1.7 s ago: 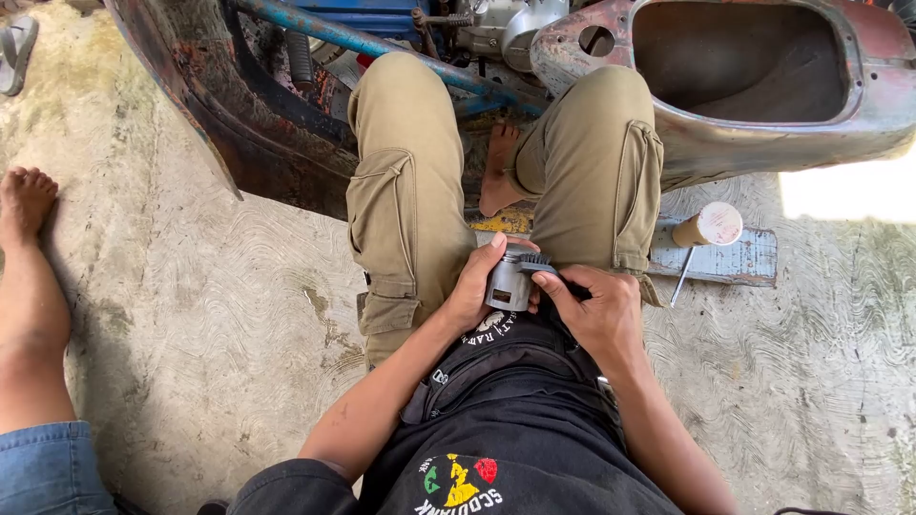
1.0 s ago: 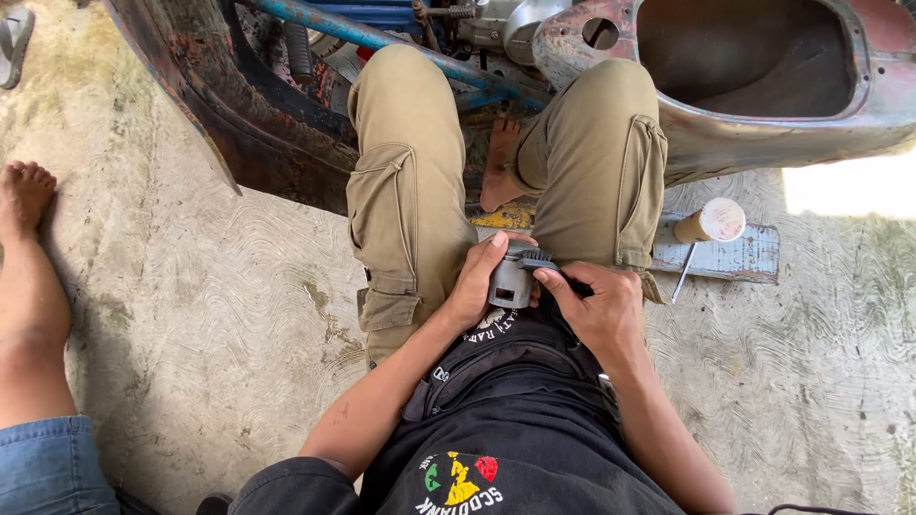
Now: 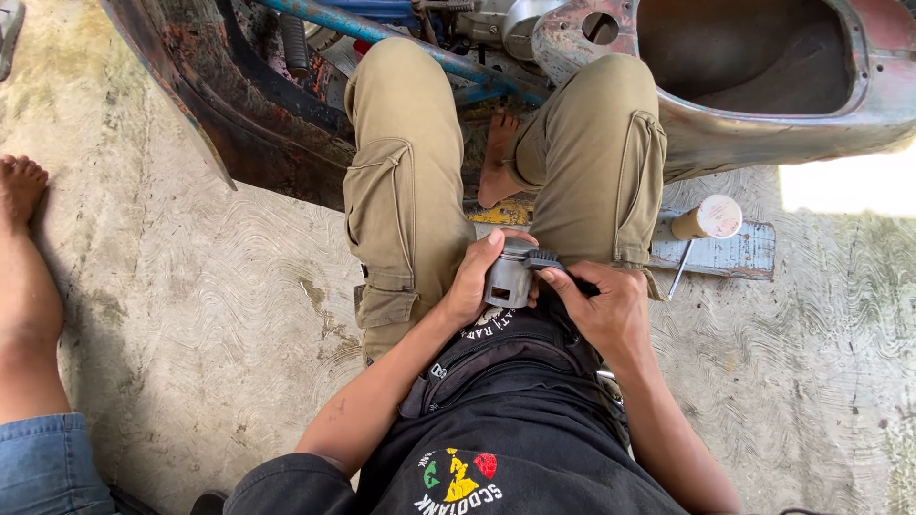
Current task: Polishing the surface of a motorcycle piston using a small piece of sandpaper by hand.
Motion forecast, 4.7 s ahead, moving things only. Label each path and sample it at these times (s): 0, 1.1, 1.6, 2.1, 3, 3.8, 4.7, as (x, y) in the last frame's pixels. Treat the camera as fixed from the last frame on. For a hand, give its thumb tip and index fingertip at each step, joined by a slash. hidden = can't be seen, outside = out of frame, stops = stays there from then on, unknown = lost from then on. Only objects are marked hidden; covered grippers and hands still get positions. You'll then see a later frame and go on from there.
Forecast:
left hand: (495, 233)/(534, 241) (487, 234)/(534, 221) (484, 235)/(538, 218) (483, 234)/(539, 221) (481, 233)/(538, 219) (488, 240)/(540, 223) (494, 243)/(543, 227)

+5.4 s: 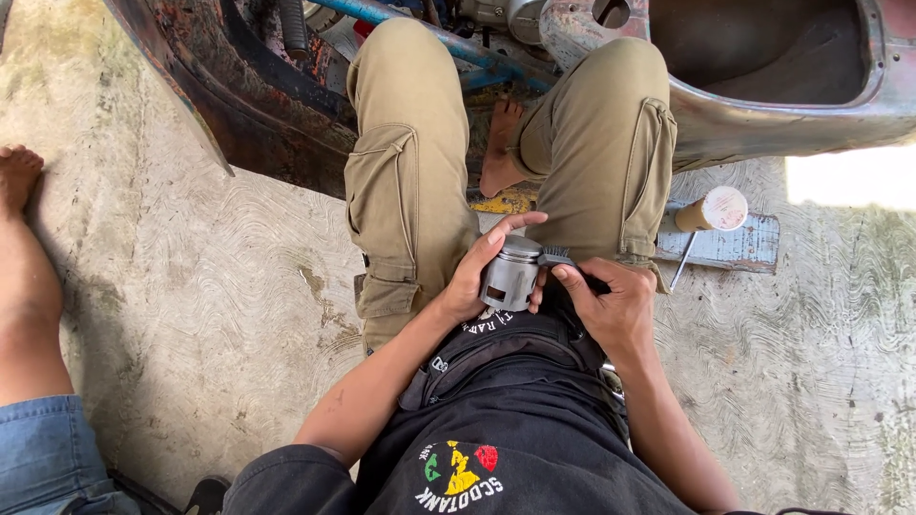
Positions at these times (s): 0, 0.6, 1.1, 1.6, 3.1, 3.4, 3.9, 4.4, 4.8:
silver metal piston: (511, 273) (513, 276) (501, 268) (502, 234) (506, 218) (503, 215) (496, 213) (506, 218) (502, 218)
small black brush: (561, 262) (558, 264) (553, 254) (544, 248) (518, 249) hidden hidden hidden (516, 244)
left hand: (495, 231)/(543, 216) (499, 232)/(543, 219) (478, 217)/(537, 214) (479, 205)/(508, 190) (477, 202)/(495, 187) (476, 198)/(489, 182) (471, 190)/(490, 183) (479, 190)/(500, 208) (470, 197)/(492, 206)
right hand: (559, 265)/(573, 291) (555, 267)/(569, 292) (557, 257)/(565, 287) (560, 258)/(550, 285) (521, 246)/(521, 288) (515, 243)/(519, 275) (511, 239)/(520, 271) (518, 237)/(523, 270) (519, 248)/(530, 281)

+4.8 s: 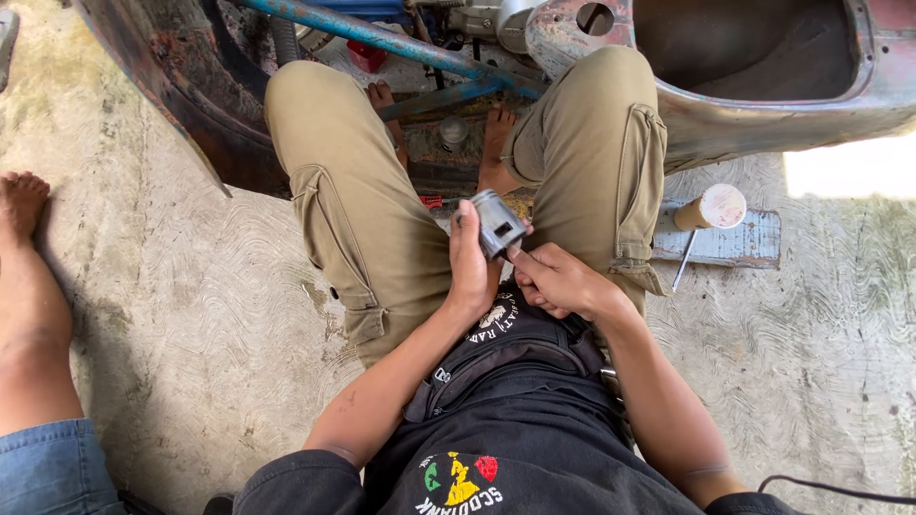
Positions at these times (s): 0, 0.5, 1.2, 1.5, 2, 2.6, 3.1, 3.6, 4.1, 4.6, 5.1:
silver metal piston: (497, 223) (504, 224) (507, 218) (488, 207) (491, 223) (484, 222) (496, 247) (499, 245) (501, 251) (498, 254) (508, 255)
small black brush: (512, 249) (515, 249) (520, 248) (516, 247) (525, 228) (499, 250) (515, 227) (524, 239) (528, 242) (526, 244) (533, 244)
left hand: (463, 204)/(486, 212) (476, 200)/(494, 210) (476, 192)/(498, 200) (446, 183)/(488, 187) (457, 198)/(486, 198) (475, 201)/(472, 189) (470, 204)/(497, 198) (472, 207)/(505, 195) (474, 215)/(508, 200) (472, 217)/(509, 204) (488, 215)/(520, 204)
right hand: (516, 252)/(528, 285) (514, 240)/(521, 271) (521, 245)/(532, 278) (534, 255)/(546, 298) (541, 239)/(536, 278) (522, 259)/(520, 295) (533, 234)/(532, 243) (535, 246)/(534, 240) (544, 250)/(545, 242) stops

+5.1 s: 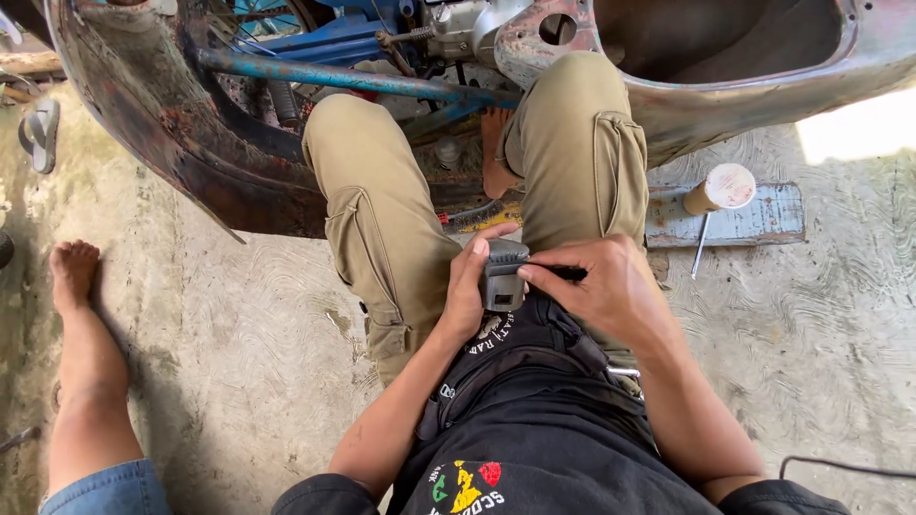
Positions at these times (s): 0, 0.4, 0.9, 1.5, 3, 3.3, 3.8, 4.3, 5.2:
small black brush: (518, 267) (533, 269) (533, 272) (524, 276) (529, 272) (529, 275) (527, 274) (515, 283) (526, 285)
right hand: (532, 275)/(527, 266) (544, 275)/(541, 267) (547, 280)/(546, 273) (539, 287)/(540, 280) (541, 284)/(549, 276) (540, 285)/(549, 280) (537, 286)/(545, 278) (527, 292)/(533, 287) (540, 292)/(545, 287)

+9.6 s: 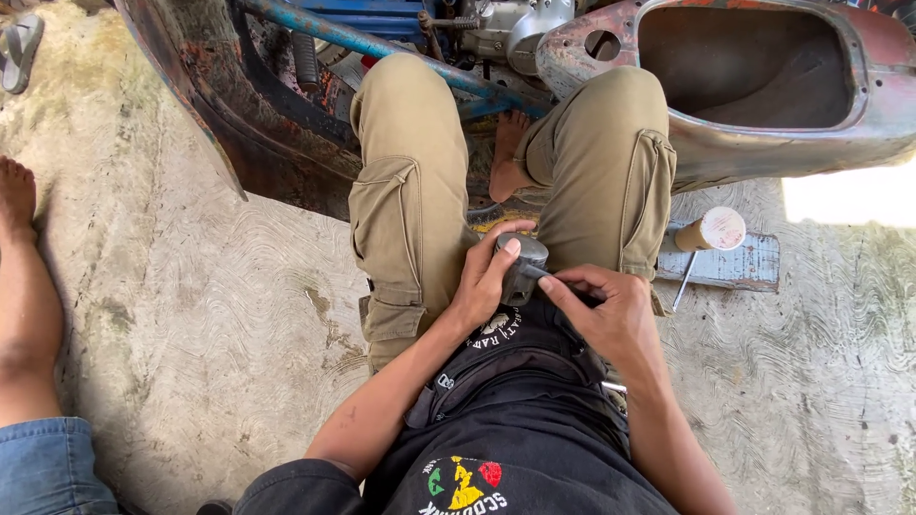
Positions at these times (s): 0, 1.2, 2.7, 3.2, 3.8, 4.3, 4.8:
small black brush: (535, 272) (544, 262) (549, 252) (551, 251) stops
left hand: (513, 245)/(535, 225) (501, 242)/(524, 226) (505, 239)/(519, 218) (531, 254)/(518, 216) (541, 276)/(515, 217) stops
right hand: (546, 284)/(553, 286) (558, 273)/(546, 288) (558, 263)/(546, 287) (559, 261)/(548, 283) stops

